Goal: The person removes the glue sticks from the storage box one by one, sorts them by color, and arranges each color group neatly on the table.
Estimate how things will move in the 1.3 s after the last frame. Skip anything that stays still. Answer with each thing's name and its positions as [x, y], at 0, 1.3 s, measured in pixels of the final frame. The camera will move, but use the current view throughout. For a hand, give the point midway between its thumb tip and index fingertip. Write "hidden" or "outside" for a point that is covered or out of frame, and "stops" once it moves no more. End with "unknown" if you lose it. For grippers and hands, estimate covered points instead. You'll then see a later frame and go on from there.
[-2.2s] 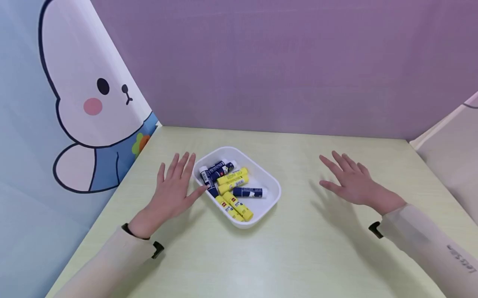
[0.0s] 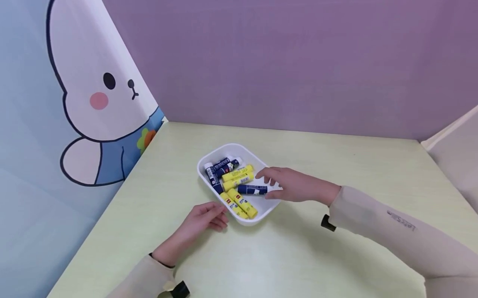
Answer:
right hand: [260, 190] [248, 192]

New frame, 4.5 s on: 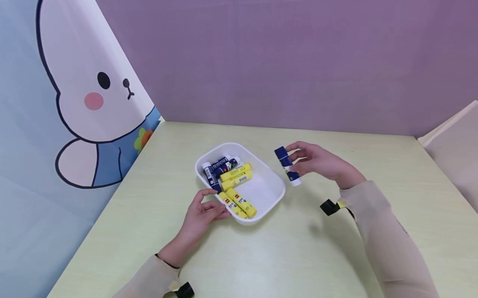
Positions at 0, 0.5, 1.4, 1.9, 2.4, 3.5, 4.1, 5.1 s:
navy blue glue stick: [288, 166] [299, 160] [307, 158] [304, 161] stops
right hand: [287, 161] [300, 155] [309, 153] [307, 156] [303, 157] [307, 158] [311, 155] [294, 149]

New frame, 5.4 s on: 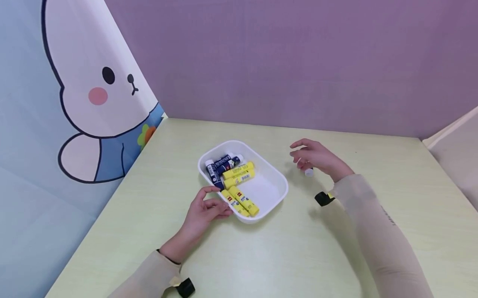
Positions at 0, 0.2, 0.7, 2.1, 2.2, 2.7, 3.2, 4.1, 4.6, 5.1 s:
yellow glue stick: [244, 200] [244, 200] [244, 200] [244, 200] [243, 200] [245, 201] [248, 194] [261, 180] [277, 176] [291, 176]
right hand: [291, 152] [284, 155] [267, 163] [239, 200] [239, 200] [240, 200] [242, 191] [258, 177] [276, 173] [290, 173]

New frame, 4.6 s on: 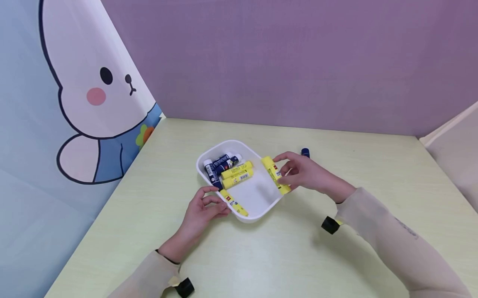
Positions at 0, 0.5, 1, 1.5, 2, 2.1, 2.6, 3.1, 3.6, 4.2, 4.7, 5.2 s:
yellow glue stick: [276, 175] [289, 175] [302, 177] [308, 182] [311, 189] [312, 190] [313, 197] [311, 197] [311, 197] stops
right hand: [274, 172] [288, 172] [301, 174] [307, 180] [311, 187] [311, 188] [312, 194] [311, 193] [310, 192] [313, 189] [314, 178] [307, 170]

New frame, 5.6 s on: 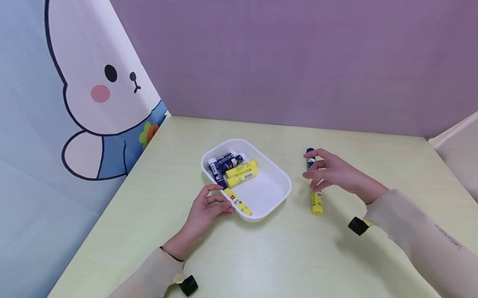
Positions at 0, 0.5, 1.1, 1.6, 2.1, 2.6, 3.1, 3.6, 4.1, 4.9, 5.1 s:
right hand: [303, 166] [287, 165] [266, 168] [252, 178] [239, 186] [231, 195] [231, 199] [231, 201] [231, 201] [232, 196] [234, 191]

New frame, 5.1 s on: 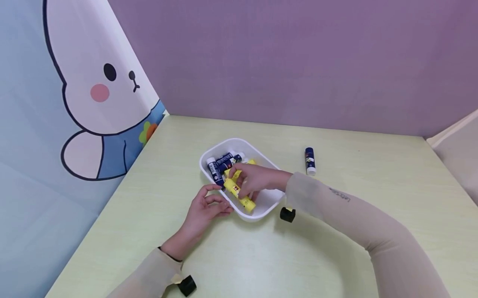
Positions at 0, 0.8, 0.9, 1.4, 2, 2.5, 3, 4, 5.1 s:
yellow glue stick: [240, 195] [255, 184] [258, 183] [269, 177] [289, 173] [308, 175] [323, 178] [336, 193] [331, 199]
right hand: [233, 190] [250, 177] [252, 176] [264, 169] [285, 165] [305, 166] [320, 169] [333, 184] [330, 191]

